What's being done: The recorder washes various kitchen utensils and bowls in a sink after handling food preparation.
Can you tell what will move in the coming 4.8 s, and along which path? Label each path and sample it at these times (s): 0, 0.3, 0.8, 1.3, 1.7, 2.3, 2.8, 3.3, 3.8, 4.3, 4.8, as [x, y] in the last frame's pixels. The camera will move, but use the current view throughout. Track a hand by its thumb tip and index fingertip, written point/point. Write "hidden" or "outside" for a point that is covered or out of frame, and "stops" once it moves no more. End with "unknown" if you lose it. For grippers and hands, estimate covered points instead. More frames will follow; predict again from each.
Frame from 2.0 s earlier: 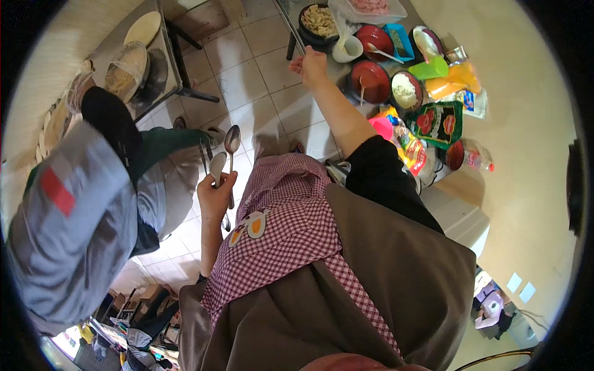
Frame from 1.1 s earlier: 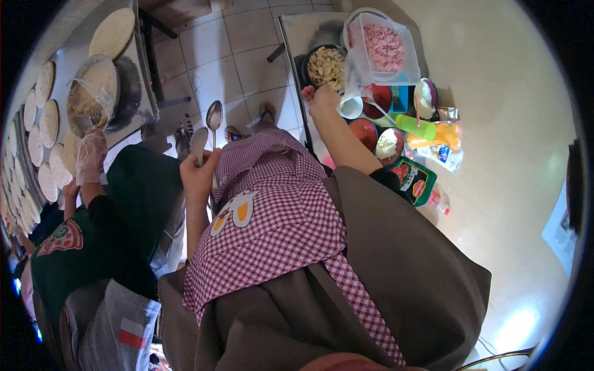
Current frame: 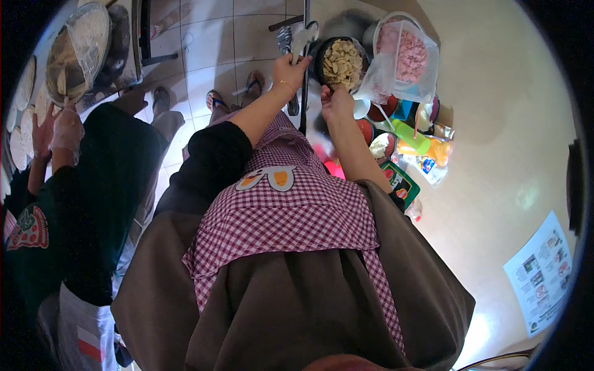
bunch of spoons and metal tongs: [298, 45] [297, 44] [300, 42] [303, 37] [305, 39] [316, 34] [301, 36] [239, 112] [233, 132] [238, 155] [262, 213]
black bowl of sliced mushrooms: [341, 64] [344, 63] [344, 64] [347, 74] [372, 112] [357, 118] [351, 117] [341, 90] [329, 61] [342, 58] [342, 58]
empty red bowl with black outside: hidden hidden hidden [330, 48] [336, 61] [343, 61] [327, 66] [270, 133] [256, 159] [258, 181] [264, 236]
left hand: [311, 57]/[303, 63] [312, 58]/[307, 62] [317, 55]/[308, 60] [315, 53]/[308, 56] [320, 54]/[307, 53] [322, 50]/[310, 47] [308, 55]/[293, 53] [245, 122]/[236, 121] [234, 149]/[228, 147] [242, 171]/[232, 167] [258, 222]/[251, 216]
right hand: [335, 83]/[337, 81] [338, 83]/[338, 82] [341, 84]/[341, 84] [345, 102]/[347, 101] [367, 142]/[370, 138] [353, 146]/[358, 145] [348, 145]/[352, 143] [340, 115]/[344, 115] [325, 80]/[326, 85] [317, 94]/[322, 92] [278, 243]/[282, 224]

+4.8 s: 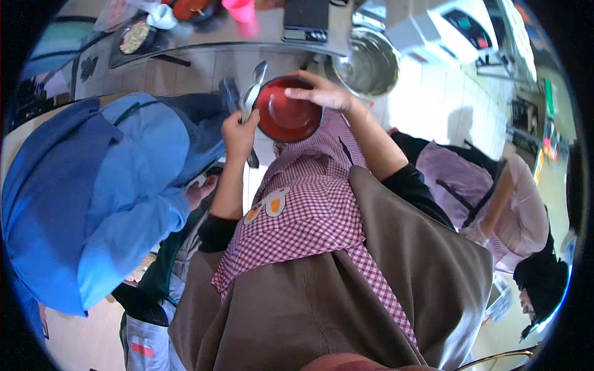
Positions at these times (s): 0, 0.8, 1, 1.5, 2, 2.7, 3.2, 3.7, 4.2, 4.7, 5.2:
bunch of spoons and metal tongs: [246, 102] [432, 114] [461, 119] [501, 122] [520, 95] [507, 21] hidden hidden hidden hidden hidden
empty red bowl with black outside: [289, 109] [448, 162] [466, 167] [491, 173] [509, 148] [507, 36] outside hidden hidden hidden hidden
left hand: [257, 112]/[253, 116] [434, 125]/[429, 122] [465, 127]/[460, 124] [504, 129]/[501, 128] [524, 101]/[521, 101] [511, 26]/[509, 27] unknown
right hand: [289, 93]/[287, 79] [458, 158]/[451, 152] [475, 169]/[468, 164] [496, 178]/[490, 174] [513, 154]/[507, 150] [513, 39]/[507, 36] unknown

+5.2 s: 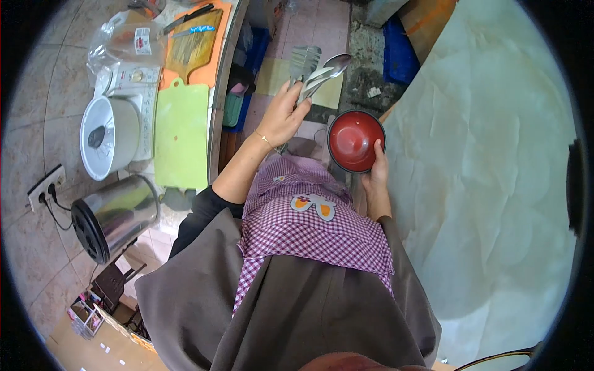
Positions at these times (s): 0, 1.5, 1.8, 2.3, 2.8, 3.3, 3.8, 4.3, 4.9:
bunch of spoons and metal tongs: [307, 79] outside outside outside stops
empty red bowl with black outside: [356, 141] outside outside outside outside stops
left hand: [307, 102]/[309, 86] outside outside outside outside outside outside outside outside
right hand: [379, 140]/[372, 134] outside outside outside outside unknown

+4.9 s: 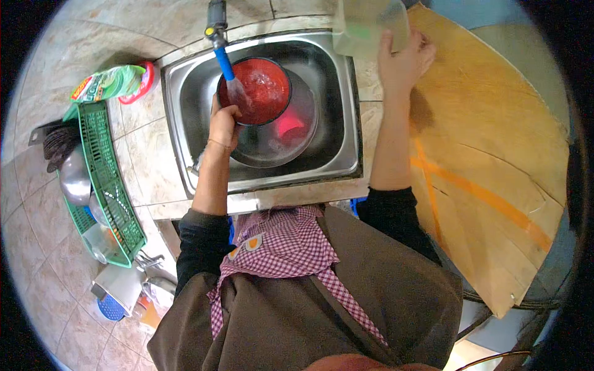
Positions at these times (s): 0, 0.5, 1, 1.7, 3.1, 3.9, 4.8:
empty red bowl with black outside: [254, 91] [209, 94] [171, 120] [173, 124] [208, 123] [202, 132] [209, 138]
green and blue scrubbing pad: [263, 100] [263, 100] [261, 109] [306, 113] [359, 36] [360, 36] [371, 37]
left hand: [238, 108]/[231, 85] [188, 107]/[196, 98] [155, 137]/[162, 125] [158, 141]/[159, 129] [199, 132]/[176, 114] [213, 142]/[173, 130] [213, 148]/[180, 136]
right hand: [386, 30]/[413, 25] [305, 71]/[306, 67] [259, 107]/[266, 98] [311, 73]/[322, 60] [362, 26]/[357, 12] [365, 33]/[366, 20] [368, 39]/[363, 24]

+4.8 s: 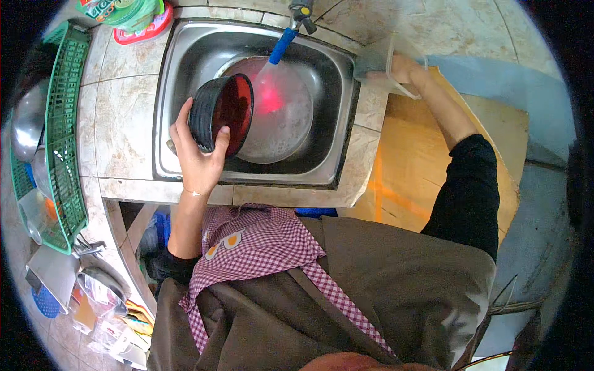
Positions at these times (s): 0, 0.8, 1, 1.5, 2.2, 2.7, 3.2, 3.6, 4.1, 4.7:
empty red bowl with black outside: [223, 115] [241, 111] [250, 112] [258, 122] [246, 121] [261, 121] [273, 119] [255, 119] [258, 109] [269, 111]
green and blue scrubbing pad: [381, 74] [407, 71] [430, 69] [270, 112] [247, 129] [255, 134] [259, 110] [250, 118] [261, 111] [255, 117]
left hand: [223, 128]/[189, 101] [234, 118]/[205, 96] [230, 111]/[216, 97] [228, 114]/[229, 97] [217, 112]/[222, 96] [226, 103]/[236, 91] [234, 107]/[246, 88] [233, 92]/[246, 86] [253, 97]/[251, 84] [238, 88]/[250, 78]
right hand: [378, 75]/[377, 60] [399, 66]/[393, 46] [428, 75]/[427, 49] [266, 125]/[275, 86] [240, 140]/[237, 130] [238, 135]/[234, 123] [256, 99]/[255, 91] [256, 137]/[248, 127] [251, 123]/[246, 108] [252, 126]/[247, 115]

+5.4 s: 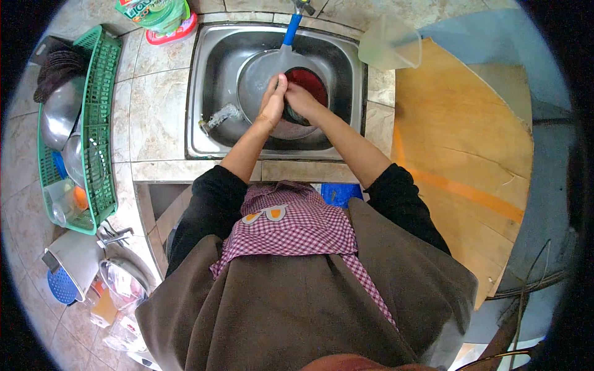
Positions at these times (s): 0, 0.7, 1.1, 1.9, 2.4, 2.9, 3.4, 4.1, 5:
empty red bowl with black outside: [303, 94] [296, 82] [290, 77] [284, 80] [281, 80] [283, 77] [283, 89] [270, 69] [282, 70]
green and blue scrubbing pad: [295, 111] [316, 95] [427, 46] [367, 48] stops
left hand: [283, 75]/[283, 73] [283, 67]/[282, 70] [276, 76]/[266, 65] [274, 85]/[258, 72] [275, 84]/[260, 75] [273, 81]/[260, 73] [262, 82]/[279, 83] [254, 54]/[252, 42] [258, 52]/[261, 47]
right hand: [281, 90]/[276, 84] [320, 83]/[322, 82] [441, 32]/[430, 32] [377, 32]/[378, 22] [384, 42]/[371, 37] [371, 40]/[368, 34] [273, 78]/[279, 79] [268, 76]/[271, 67] [287, 70]/[282, 63]

